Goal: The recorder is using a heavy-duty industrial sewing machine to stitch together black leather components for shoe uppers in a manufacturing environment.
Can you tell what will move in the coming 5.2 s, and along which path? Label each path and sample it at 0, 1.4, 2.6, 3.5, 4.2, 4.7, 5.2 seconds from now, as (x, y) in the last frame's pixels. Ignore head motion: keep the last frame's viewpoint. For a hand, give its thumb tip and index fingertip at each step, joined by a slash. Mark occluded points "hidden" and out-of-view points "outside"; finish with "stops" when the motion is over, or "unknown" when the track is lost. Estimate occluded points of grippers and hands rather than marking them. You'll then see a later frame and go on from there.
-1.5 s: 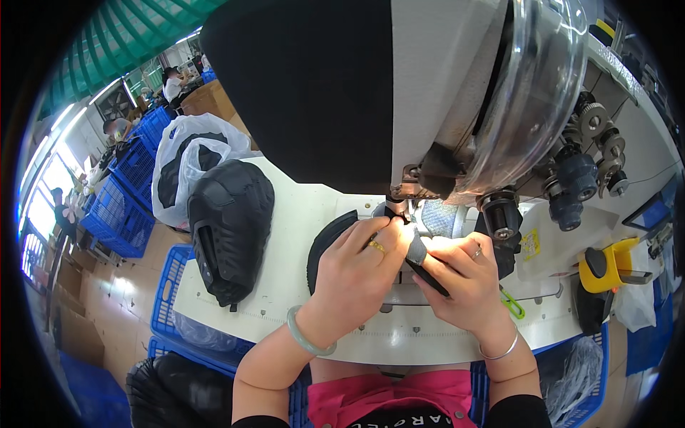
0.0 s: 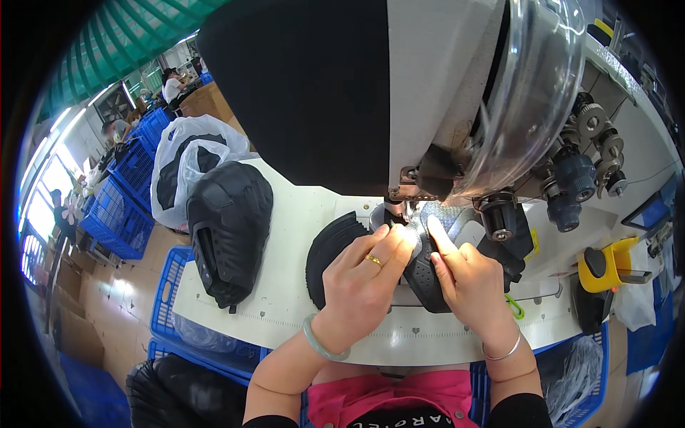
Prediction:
black leather shoe upper: (444, 251) (448, 246) (458, 245) (459, 242) (443, 248) (434, 255) (433, 256)
left hand: (390, 261)/(407, 239) (392, 247)/(401, 239) (394, 230)/(397, 220) (385, 238)/(396, 230) (393, 238)/(398, 229) (397, 237)/(398, 227) (395, 243)/(400, 233)
right hand: (435, 259)/(431, 224) (424, 258)/(428, 219) (423, 247)/(429, 209) (418, 246)/(425, 225) (432, 241)/(433, 221) (429, 235)/(429, 218) (436, 235)/(430, 212)

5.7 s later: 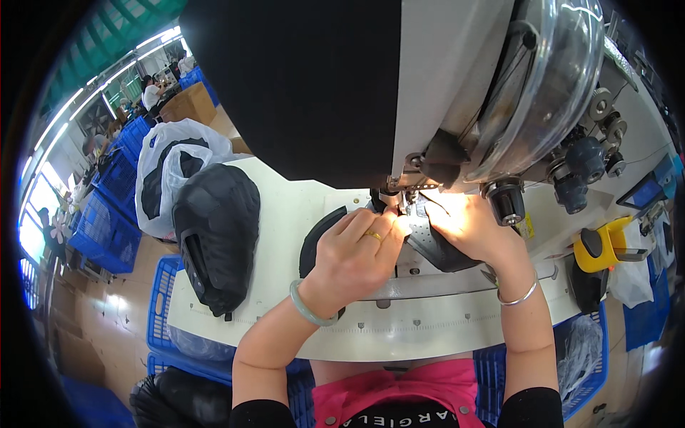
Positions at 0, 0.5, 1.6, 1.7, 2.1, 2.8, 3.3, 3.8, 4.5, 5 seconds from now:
black leather shoe upper: (433, 238) (431, 233) (427, 215) (426, 219) (414, 219) (408, 214) (418, 199) (285, 167) (378, 341) (387, 341)
left hand: (393, 235)/(399, 223) (391, 219)/(391, 213) (391, 235)/(400, 220) (387, 242)/(397, 220) (389, 257)/(400, 227) (391, 253)/(401, 222) (353, 195)/(351, 175) (254, 102)/(250, 92) (379, 288)/(391, 301) (385, 286)/(403, 287)
right hand: (429, 217)/(428, 203) (419, 222)/(425, 197) (420, 231)/(428, 201) (426, 242)/(428, 207) (431, 234)/(425, 219) (435, 222)/(422, 207) (442, 219)/(422, 200) (453, 220)/(443, 196) (412, 302)/(386, 294) (415, 269)/(403, 289)

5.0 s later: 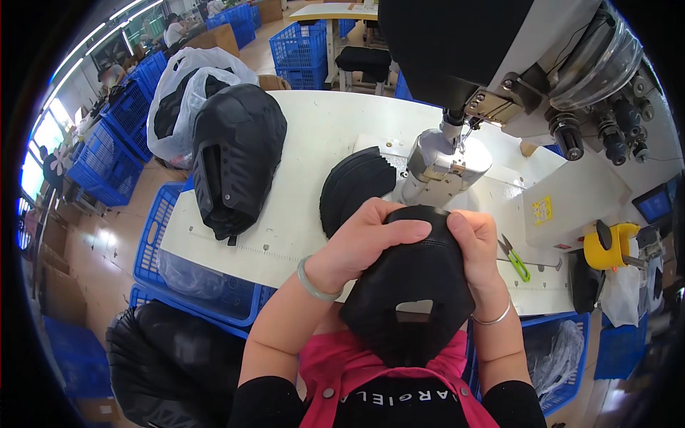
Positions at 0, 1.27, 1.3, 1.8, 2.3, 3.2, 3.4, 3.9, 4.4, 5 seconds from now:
black leather shoe upper: (410, 284) (396, 290) (396, 290) (400, 291) (401, 296) (404, 295) (408, 292) (411, 287) (404, 290) (411, 288)
left hand: (421, 221)/(436, 227) (412, 213)/(427, 232) (413, 214)/(427, 234) (415, 210)/(425, 237) (419, 208)/(424, 238) (414, 223)/(434, 238) (410, 222)/(433, 236) (400, 225)/(424, 234) (405, 225)/(420, 237) (397, 223)/(417, 234)
right hand: (450, 212)/(432, 232) (424, 257)/(426, 247) (420, 257)/(424, 247) (429, 256)/(438, 246) (428, 253)/(423, 240) (437, 263)/(443, 256) (465, 266)/(476, 265) (449, 255)/(454, 247) (438, 266)/(439, 255) (455, 243)/(464, 233)

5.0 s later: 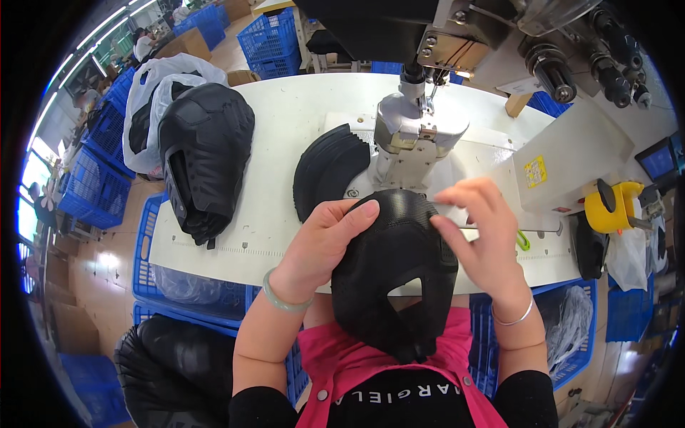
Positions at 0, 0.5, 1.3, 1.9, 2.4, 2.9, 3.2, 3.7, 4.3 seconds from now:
black leather shoe upper: (394, 273) (389, 278) (397, 277) (402, 264) (390, 277) (389, 286) (393, 281) (389, 284) (405, 265)
left hand: (369, 203)/(395, 213) (379, 202)/(393, 224) (380, 199)/(411, 216) (349, 235)/(366, 217) (365, 235)/(380, 225) (390, 235)/(396, 230) (385, 237)/(396, 228) (394, 231)/(401, 232) (374, 231)/(389, 225)
right hand: (439, 218)/(447, 205) (420, 232)/(420, 226) (439, 199)/(423, 216) (461, 213)/(436, 209) (449, 220)/(448, 200) (409, 285)/(399, 267) (458, 234)/(464, 226) (415, 276)/(410, 262) (459, 227)/(442, 224)

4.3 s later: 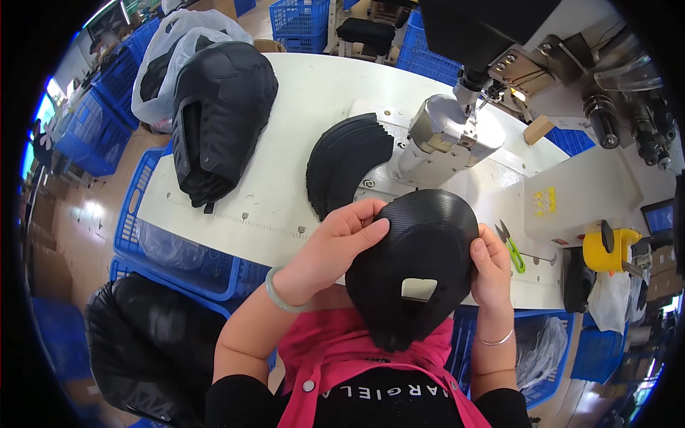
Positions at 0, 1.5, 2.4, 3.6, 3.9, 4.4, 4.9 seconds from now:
black leather shoe upper: (415, 265) (202, 189) (221, 116) (232, 102) stops
black leather shoe upper: hidden hidden hidden (588, 282) (580, 287) (605, 325) (529, 269)
left hand: (391, 225)/(406, 222) (166, 132)/(165, 134) (166, 81)/(165, 80) (243, 187)/(203, 132) (249, 180)/(219, 125) (281, 181)/(286, 133) (364, 174)/(371, 136)
right hand: (471, 237)/(453, 232) (393, 260)/(379, 233) (380, 264)/(372, 256) (464, 280)/(466, 278) (584, 297)/(595, 292) (602, 337)/(605, 335) (549, 287)/(561, 280)

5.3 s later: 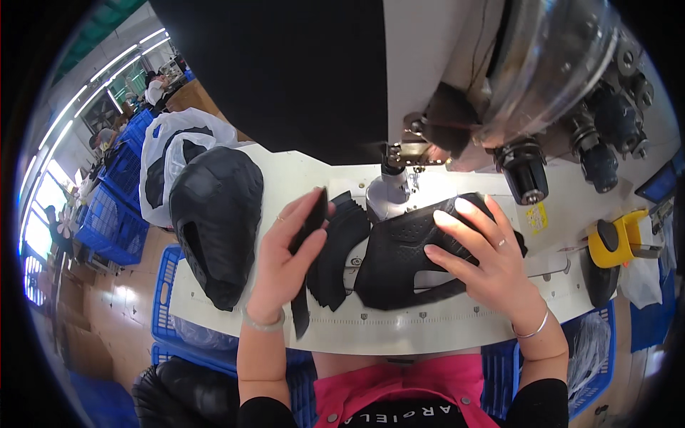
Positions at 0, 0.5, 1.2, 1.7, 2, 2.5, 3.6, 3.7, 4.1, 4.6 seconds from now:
black leather shoe upper: (430, 255) (429, 254) (430, 245) (433, 232) (433, 226) (432, 224) (424, 231) (427, 231) (428, 225) (426, 219)
curved black leather strip: (305, 248) (354, 273) (356, 269) (360, 256) (361, 251) (361, 249) (348, 269) (350, 266) (351, 260) (361, 249)
left hand: (324, 239)/(324, 193) (383, 269)/(373, 216) (384, 266)/(398, 233) (391, 252)/(405, 224) (390, 242)/(404, 214) (388, 243)/(404, 215) (373, 241)/(394, 214) (375, 249)/(397, 221) (378, 247)/(397, 218) (374, 242)/(393, 207)
right hand: (456, 262)/(436, 252) (475, 256)/(443, 246) (475, 260)/(450, 238) (482, 257)/(454, 233) (483, 257)/(456, 228) (482, 255)/(456, 228) (462, 241)/(435, 224) (462, 242)/(434, 223) (469, 241)/(437, 217) (462, 226)/(437, 205)

